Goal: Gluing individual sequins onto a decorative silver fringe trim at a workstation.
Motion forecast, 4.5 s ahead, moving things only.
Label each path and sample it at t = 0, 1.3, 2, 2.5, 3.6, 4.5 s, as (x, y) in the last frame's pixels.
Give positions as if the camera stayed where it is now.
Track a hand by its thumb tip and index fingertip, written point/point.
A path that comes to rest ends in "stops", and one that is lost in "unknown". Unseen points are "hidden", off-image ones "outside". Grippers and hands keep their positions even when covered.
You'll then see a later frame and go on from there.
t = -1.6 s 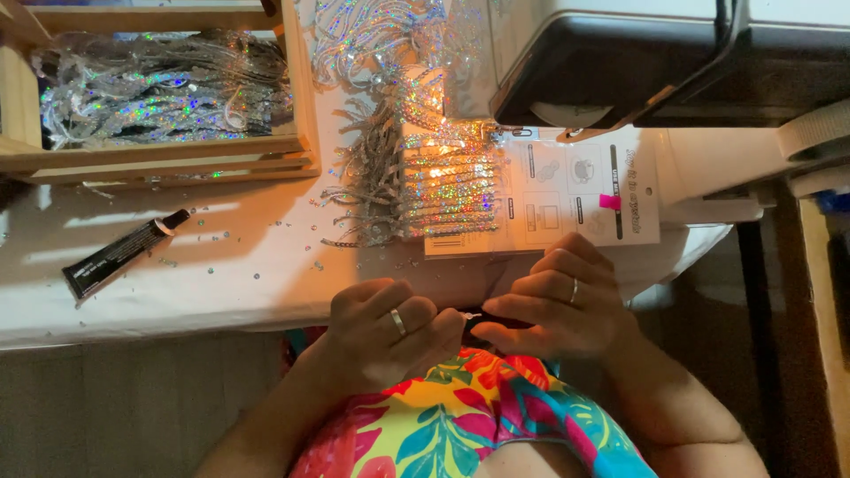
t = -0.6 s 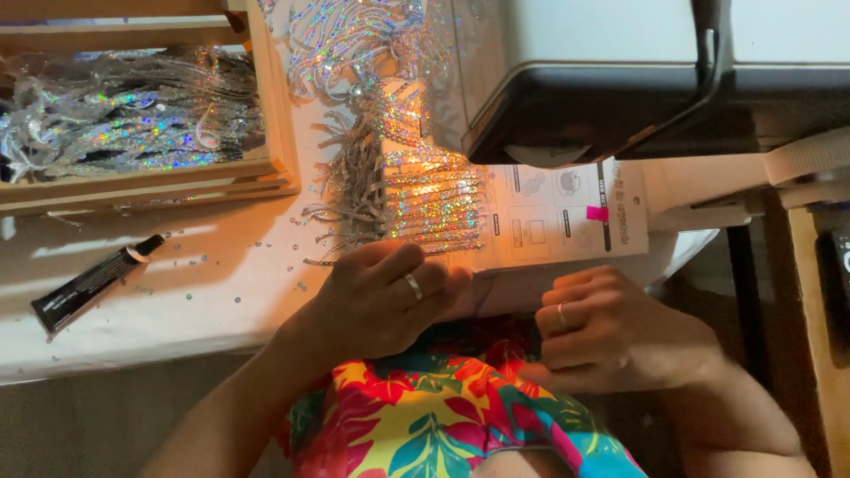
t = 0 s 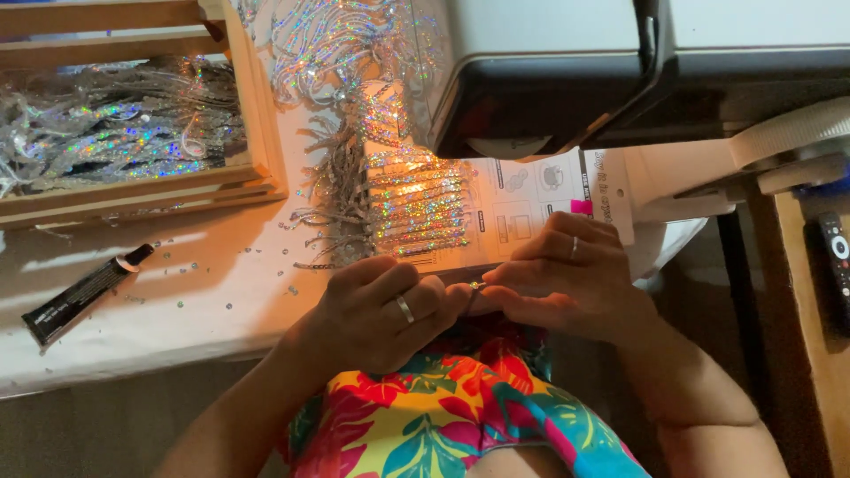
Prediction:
silver sequin strand: (474, 285) (467, 251) (459, 253) (448, 257) (415, 266) (399, 267)
left hand: (452, 306)/(466, 291) (438, 269)/(432, 278) (441, 270)/(432, 278) (422, 269)/(418, 270) (362, 280)/(357, 281) (329, 262)/(306, 293)
right hand: (484, 285)/(490, 276) (478, 251)/(496, 246) (487, 264)/(482, 260) (479, 266)/(486, 256) stops

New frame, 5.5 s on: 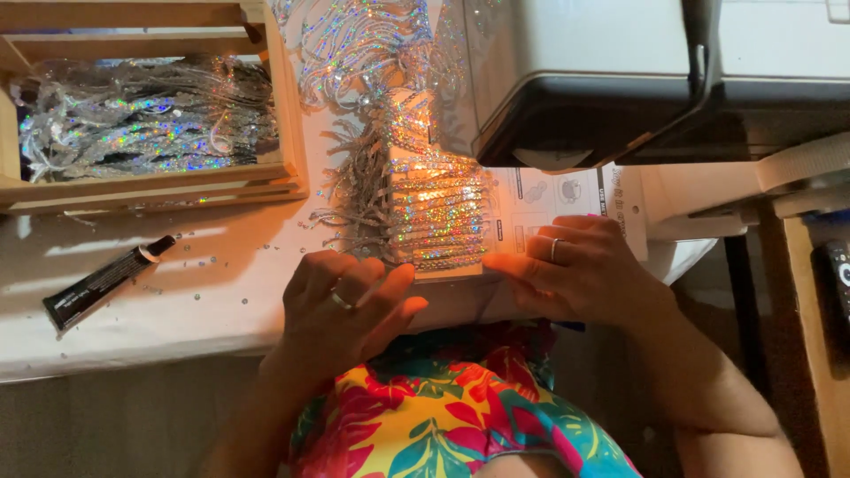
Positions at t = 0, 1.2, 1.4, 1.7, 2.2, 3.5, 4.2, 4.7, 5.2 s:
silver sequin strand: hidden hidden hidden hidden hidden (23, 54) (285, 230) (422, 322) (431, 316)
left hand: (419, 300)/(407, 273) (225, 165)/(223, 160) (221, 163)/(225, 160) (223, 157)/(223, 158) (209, 153)/(211, 158) outside (113, 158)/(119, 147) (395, 316)/(399, 307) (404, 309)/(409, 305)
right hand: (508, 280)/(491, 264) (590, 318)/(592, 317) (585, 321)/(593, 323) (588, 325)/(589, 321) (574, 330)/(581, 329) (561, 328)/(573, 329) (522, 372)/(529, 346) (424, 334)/(448, 316) (448, 308)/(461, 321)

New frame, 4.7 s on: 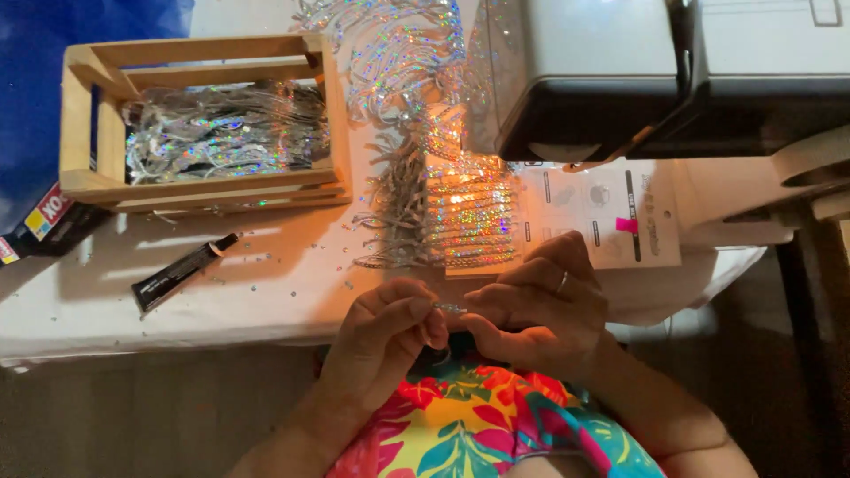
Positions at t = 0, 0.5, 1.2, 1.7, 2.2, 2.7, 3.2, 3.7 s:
silver sequin strand: (450, 308) (459, 305) (474, 305) (464, 260) (492, 264) (513, 264) (512, 264) (505, 265)
left hand: (425, 304)/(430, 296) (435, 300)/(439, 297) (450, 301)/(453, 300) (416, 257)/(408, 234) (489, 294)/(475, 280) (492, 270)/(501, 264) (492, 274)/(500, 264) (483, 280)/(489, 275)
right hand: (451, 316)/(474, 299) (474, 295)/(487, 307) (497, 282)/(496, 304) (512, 244)/(545, 259) (513, 240)/(533, 255) (513, 244)/(550, 255) (514, 270)/(535, 265) (516, 274)/(524, 264)

